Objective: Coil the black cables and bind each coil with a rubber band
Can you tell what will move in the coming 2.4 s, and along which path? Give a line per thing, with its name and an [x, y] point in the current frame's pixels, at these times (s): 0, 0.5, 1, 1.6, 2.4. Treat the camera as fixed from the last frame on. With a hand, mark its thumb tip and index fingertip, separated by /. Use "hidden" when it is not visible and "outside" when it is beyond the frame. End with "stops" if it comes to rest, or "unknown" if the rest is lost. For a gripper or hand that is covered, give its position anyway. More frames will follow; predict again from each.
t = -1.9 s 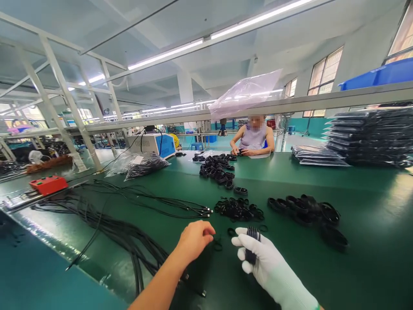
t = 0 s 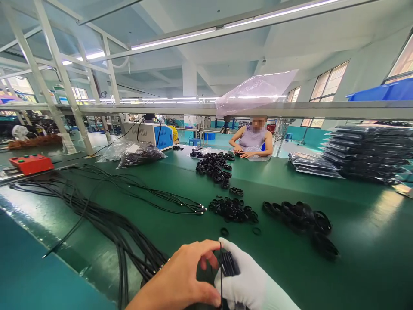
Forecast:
black cable: [228, 267] [224, 268] [237, 258] [228, 267] [224, 263]
black rubber band: [221, 274] [234, 287] [225, 271] hidden hidden
left hand: [216, 303]/[222, 249] outside/[234, 254] [212, 265]/[218, 279] [215, 256]/[236, 248] [215, 251]/[227, 240]
right hand: [217, 287]/[220, 241] [214, 287]/[216, 234] [220, 281]/[219, 254] [224, 296]/[214, 277] [225, 243]/[212, 254]

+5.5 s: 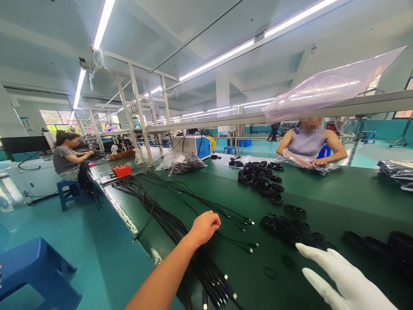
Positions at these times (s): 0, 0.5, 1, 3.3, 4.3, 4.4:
black cable: hidden [233, 231] [275, 293] outside outside outside
left hand: [219, 227]/[218, 223] [235, 230]/[234, 227] [269, 272]/[274, 283] [273, 278]/[272, 285] [255, 271]/[256, 286] [248, 270]/[251, 283]

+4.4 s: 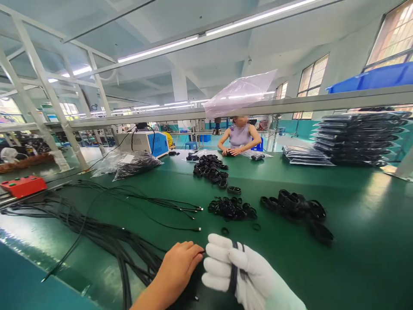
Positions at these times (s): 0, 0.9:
right hand: [230, 252]/[224, 248] [231, 251]/[218, 241]

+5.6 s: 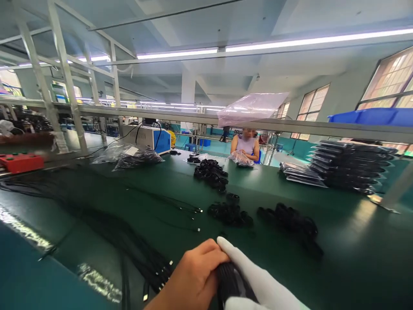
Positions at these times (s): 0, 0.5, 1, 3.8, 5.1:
black cable: [231, 282] [225, 270] [231, 274] [236, 253] [241, 265]
black rubber band: hidden hidden hidden [218, 275] [226, 262]
left hand: [221, 265]/[240, 272] [216, 257]/[230, 265] [221, 260]/[226, 247] [209, 285]/[211, 287] [222, 249]/[224, 243]
right hand: [230, 303]/[226, 242] [222, 298]/[207, 266] [228, 276]/[206, 265] [223, 270]/[216, 245] [239, 288]/[221, 252]

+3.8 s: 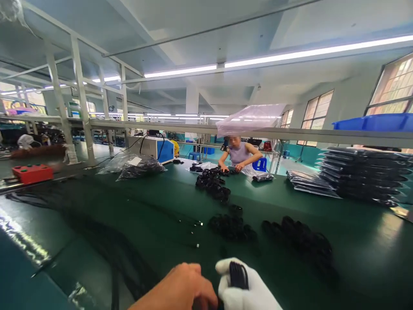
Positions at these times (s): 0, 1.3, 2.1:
black cable: [238, 277] [242, 293] [227, 305]
black rubber band: [217, 304] [225, 288] hidden
left hand: outside [220, 273]/[224, 265] [213, 278]/[233, 276]
right hand: [223, 298]/[216, 267] outside/[221, 275] [230, 285]/[212, 297]

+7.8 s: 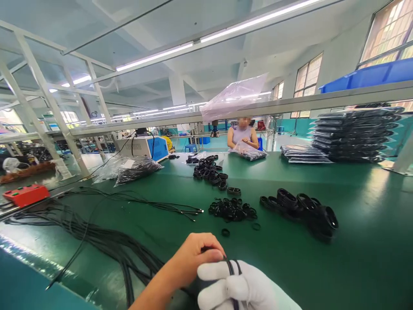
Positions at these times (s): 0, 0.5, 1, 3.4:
black cable: [232, 270] [236, 282] [238, 275] [235, 296]
left hand: [220, 254]/[220, 262] [228, 284]/[219, 291] unknown
right hand: [235, 291]/[228, 278] [225, 270]/[213, 267] [233, 258]/[224, 252] unknown

